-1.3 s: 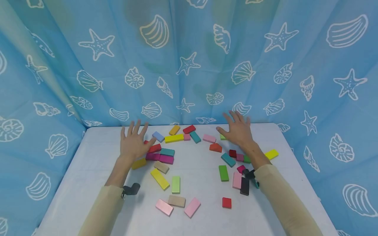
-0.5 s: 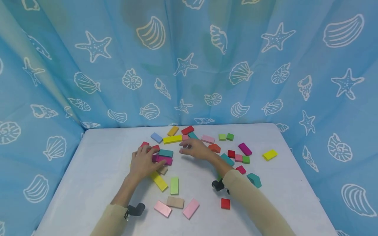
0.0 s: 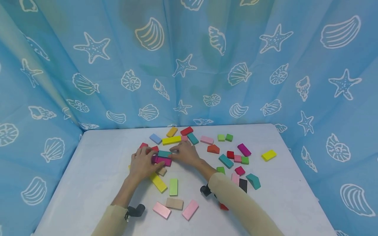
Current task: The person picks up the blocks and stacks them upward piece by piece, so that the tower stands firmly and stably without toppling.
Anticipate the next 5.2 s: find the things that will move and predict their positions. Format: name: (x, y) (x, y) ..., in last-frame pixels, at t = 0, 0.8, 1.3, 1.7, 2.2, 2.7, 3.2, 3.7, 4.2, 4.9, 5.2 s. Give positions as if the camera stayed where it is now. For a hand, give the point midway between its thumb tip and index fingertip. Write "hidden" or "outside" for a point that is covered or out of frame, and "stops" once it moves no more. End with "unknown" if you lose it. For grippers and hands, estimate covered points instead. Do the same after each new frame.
teal rectangular block: (165, 154) (176, 153) (189, 155) (193, 160) (193, 167) stops
magenta rectangular block: (164, 161) (165, 162) (170, 162) (178, 159) (186, 165) (188, 167) stops
left hand: (165, 157) (168, 159) (174, 161) (183, 156) (189, 160) (191, 162) (192, 162) (192, 162) (179, 158) (170, 170) (169, 171)
right hand: (173, 152) (182, 147) (191, 146) (195, 150) (194, 157) (196, 157) (197, 158) (197, 158) (202, 142) (208, 138) (208, 139)

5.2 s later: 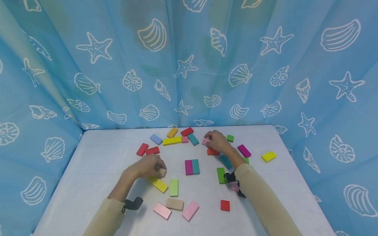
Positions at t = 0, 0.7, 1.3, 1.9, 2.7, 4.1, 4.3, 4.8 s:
tan wooden block: (161, 172) (172, 166) (181, 166) stops
pink rectangular block: (207, 142) (204, 147) (203, 163) stops
left hand: (170, 171) (179, 160) (184, 159) (186, 160) (187, 163) stops
right hand: (208, 140) (207, 141) (205, 157) (205, 158) (205, 158) (205, 159) (208, 155) (226, 154)

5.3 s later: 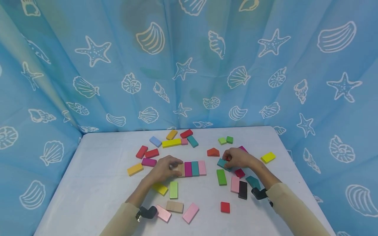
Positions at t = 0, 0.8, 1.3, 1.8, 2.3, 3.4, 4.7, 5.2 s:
teal rectangular block: (224, 164) (222, 167) (209, 160) (191, 156) (187, 159) stops
teal rectangular block: (193, 141) (193, 141) (193, 141) (193, 141) (193, 141) (193, 141) (197, 147) (201, 156)
right hand: (225, 162) (223, 165) (211, 155) (193, 151) (189, 154) (189, 151) (201, 142) (204, 152)

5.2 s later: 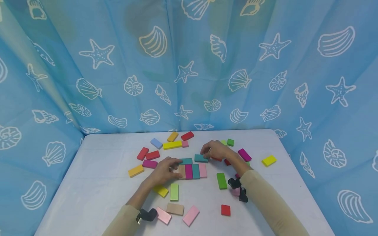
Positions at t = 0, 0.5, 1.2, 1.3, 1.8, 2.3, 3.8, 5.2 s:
green rectangular block: (221, 181) (221, 181) (221, 181) (221, 181) (221, 181) (221, 181) (218, 181) (189, 186)
right hand: (205, 154) (203, 156) (202, 157) (202, 157) (202, 156) (204, 154) (222, 176) (196, 184)

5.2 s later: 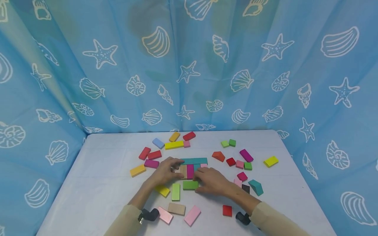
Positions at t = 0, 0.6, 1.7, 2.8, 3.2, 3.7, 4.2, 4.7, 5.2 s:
lime green rectangular block: (175, 192) (175, 192) (175, 192) (176, 194) (175, 194) (190, 183) (204, 184) stops
right hand: (197, 184) (196, 182) (193, 183) (178, 188) (179, 189) (195, 181) (208, 182) stops

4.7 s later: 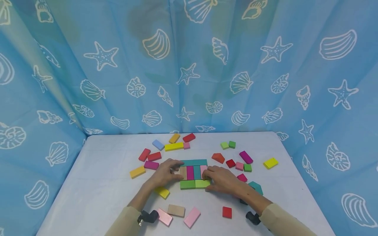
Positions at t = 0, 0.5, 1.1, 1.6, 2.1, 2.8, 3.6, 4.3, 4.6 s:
magenta rectangular block: (246, 157) (246, 157) (246, 157) (246, 157) (246, 157) (246, 157) (229, 152) (191, 170) (188, 172)
right hand: (206, 183) (205, 183) (201, 183) (201, 182) (226, 160) (244, 153) (229, 147) (194, 164) (191, 165)

